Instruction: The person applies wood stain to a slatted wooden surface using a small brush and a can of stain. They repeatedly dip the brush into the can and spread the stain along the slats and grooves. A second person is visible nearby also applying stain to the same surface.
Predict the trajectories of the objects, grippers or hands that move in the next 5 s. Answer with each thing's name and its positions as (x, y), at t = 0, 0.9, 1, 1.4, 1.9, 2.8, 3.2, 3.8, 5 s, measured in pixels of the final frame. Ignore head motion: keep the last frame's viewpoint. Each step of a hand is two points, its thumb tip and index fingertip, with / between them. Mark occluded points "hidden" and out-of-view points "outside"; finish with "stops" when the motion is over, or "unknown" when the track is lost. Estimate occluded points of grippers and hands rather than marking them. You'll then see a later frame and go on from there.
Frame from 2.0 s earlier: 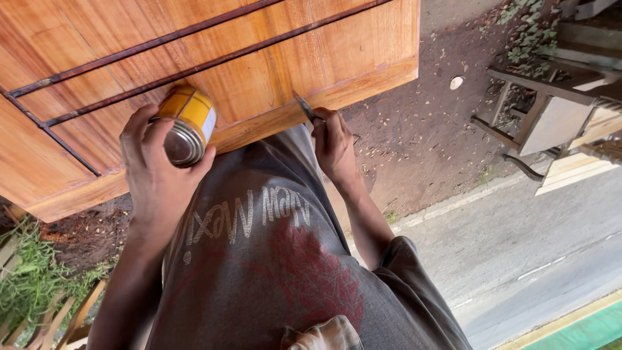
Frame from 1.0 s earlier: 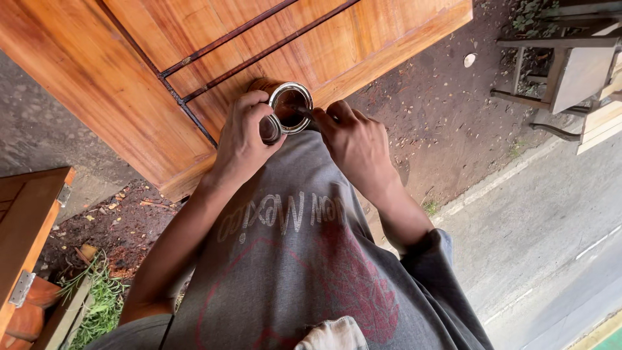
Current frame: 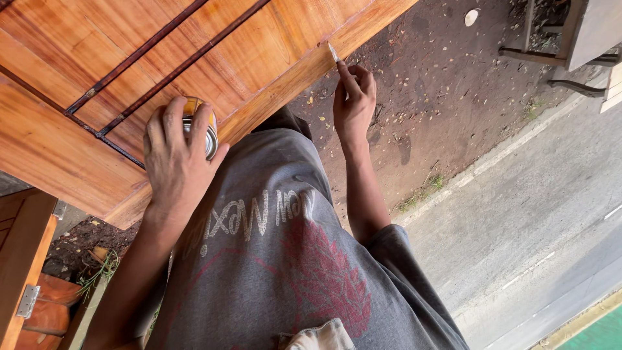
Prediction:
small yellow stain can: (198, 121) (199, 120) (200, 118) (197, 121) (205, 119) (203, 117) (200, 115) (205, 112) (191, 103)
round metal can lid: (199, 139) (199, 138) (200, 137) (198, 140) (203, 139) (202, 137) (195, 134) (199, 133) (188, 119)
small pointed applicator knife: (336, 58) (307, 69) (324, 61) (314, 71) (337, 51) (344, 78) (310, 62) (290, 5) outside
left hand: (224, 148)/(205, 104) (223, 144)/(207, 103) (223, 145)/(206, 103) (223, 146)/(205, 105) (226, 143)/(210, 105) (224, 143)/(208, 104) (223, 137)/(187, 96) (224, 130)/(188, 97) (220, 109)/(153, 88)
right hand: (342, 80)/(340, 62) (328, 81)/(318, 67) (334, 77)/(326, 60) (324, 91)/(314, 77) (335, 76)/(339, 58) (360, 88)/(357, 73) (324, 73)/(324, 64) (308, 16)/outside outside

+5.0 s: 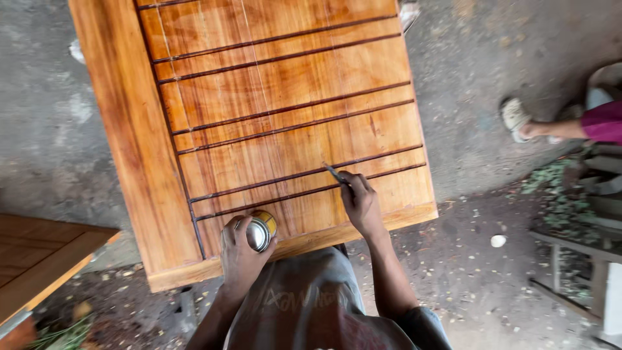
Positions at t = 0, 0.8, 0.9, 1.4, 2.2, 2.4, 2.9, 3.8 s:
small yellow stain can: (261, 227) (292, 183) (291, 186) (294, 185) (298, 198) (296, 202) (293, 209) (388, 130)
round metal can lid: (255, 235) (293, 195) (291, 199) (293, 198) (292, 204) (287, 206) (278, 212) (391, 136)
small pointed applicator knife: (336, 175) (358, 68) (352, 69) (354, 67) (420, 119) (446, 121) (545, 109) (436, 94)
left hand: (275, 238)/(249, 212) (301, 198)/(281, 178) (301, 199)/(282, 179) (302, 198)/(283, 180) (304, 203)/(281, 194) (300, 205)/(277, 202) (292, 213)/(269, 214) (398, 133)/(379, 132)
right hand: (346, 184)/(343, 172) (369, 79)/(361, 69) (369, 82)/(361, 73) (371, 74)/(357, 66) (425, 126)/(420, 114) (454, 131)/(449, 119) (547, 120)/(550, 108) (450, 90)/(439, 89)

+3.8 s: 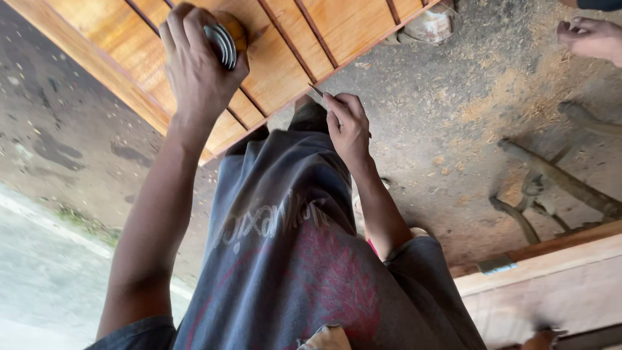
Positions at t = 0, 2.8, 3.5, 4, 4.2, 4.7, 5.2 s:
small yellow stain can: (225, 37) (236, 47) (234, 43) (234, 41) (235, 40) (234, 39) (230, 42)
small pointed applicator knife: (320, 93) (341, 83) (369, 54) (374, 71) (376, 63) (356, 47) (329, 10)
left hand: (236, 57)/(206, 18) (235, 55)/(215, 31) (235, 61)/(204, 17) (237, 57)/(203, 15) (237, 56)/(202, 18) (231, 61)/(205, 23) (230, 61)/(211, 26)
right hand: (332, 109)/(326, 93) (352, 102)/(345, 82) (370, 79)/(371, 61) (382, 89)/(385, 75) (382, 78)/(385, 65) (368, 59)/(363, 43) (349, 32)/(336, 11)

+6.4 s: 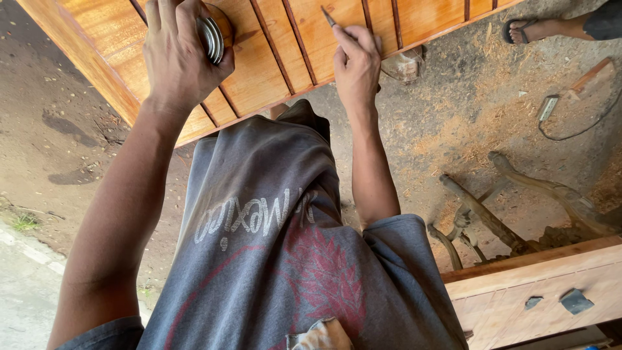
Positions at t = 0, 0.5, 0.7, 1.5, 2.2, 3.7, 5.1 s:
small yellow stain can: (217, 31) (216, 29) (212, 28) (164, 29) (164, 31) (226, 27) (227, 29)
round metal can lid: (210, 40) (210, 39) (209, 41) (125, 47) (158, 62) (209, 29) (209, 33)
small pointed applicator knife: (331, 21) outside outside (260, 40) (194, 51) outside outside
left hand: (215, 54)/(196, 11) (218, 50)/(197, 7) (220, 50)/(195, 5) (176, 67)/(108, 19) (194, 79)/(141, 34) (220, 37)/(202, 13) (216, 39)/(199, 16)
right hand: (346, 45)/(342, 23) (352, 0)/outside outside (269, 63)/(271, 30) (211, 73)/(205, 45) (456, 6)/outside outside

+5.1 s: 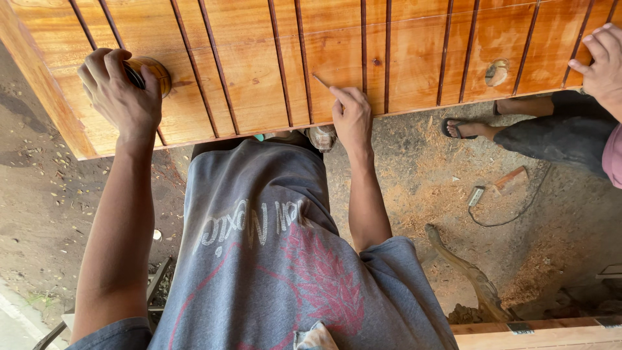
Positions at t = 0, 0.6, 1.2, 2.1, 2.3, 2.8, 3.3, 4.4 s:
small yellow stain can: (151, 77) (152, 76) (150, 76) (147, 77) (136, 79) (130, 80) (140, 79) (289, 100)
round metal can lid: (133, 76) (133, 75) (134, 75) (133, 76) (127, 81) (123, 81) (123, 77) (287, 105)
small pointed applicator knife: (325, 84) (348, 74) (343, 46) (332, 46) (330, 62) (337, 135) (382, 120) (390, 77)
left hand: (140, 81)/(126, 62) (140, 81)/(128, 65) (140, 80)/(127, 63) (141, 75)/(126, 60) (138, 74)/(121, 59) (142, 81)/(105, 53) (141, 89)/(109, 55) (300, 114)/(285, 81)
right hand: (339, 99)/(336, 87) (355, 89)/(356, 75) (354, 67)/(353, 52) (339, 69)/(339, 54) (337, 78)/(338, 66) (338, 145)/(342, 138) (377, 137)/(385, 126) (394, 95)/(395, 82)

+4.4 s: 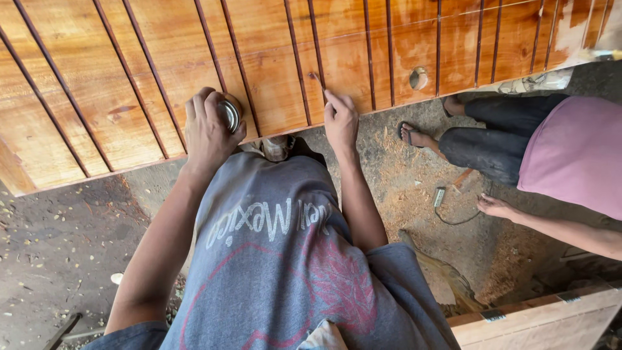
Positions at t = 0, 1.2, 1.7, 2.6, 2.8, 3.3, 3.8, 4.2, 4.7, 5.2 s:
small yellow stain can: (227, 111) (224, 112) (229, 110) (229, 111) (227, 111) (230, 111) (253, 115) (303, 120) stops
round metal can lid: (226, 116) (225, 117) (227, 116) (228, 117) (227, 117) (229, 117) (244, 120) (300, 130) stops
small pointed applicator knife: (323, 86) (319, 83) (338, 128) (332, 141) (332, 138) (337, 134) (398, 121) (409, 104) stops
left hand: (241, 124)/(220, 94) (241, 126)/(218, 93) (242, 125)/(221, 93) (240, 126)/(220, 95) (239, 126)/(219, 96) (241, 125)/(219, 95) (258, 132)/(241, 102) (308, 140)/(300, 111) stops
right hand: (329, 102)/(328, 90) (325, 99)/(323, 86) (341, 138)/(341, 125) (337, 155)/(339, 144) (336, 151)/(338, 139) (340, 146)/(342, 136) (397, 132)/(400, 121) (410, 122)/(413, 110) stops

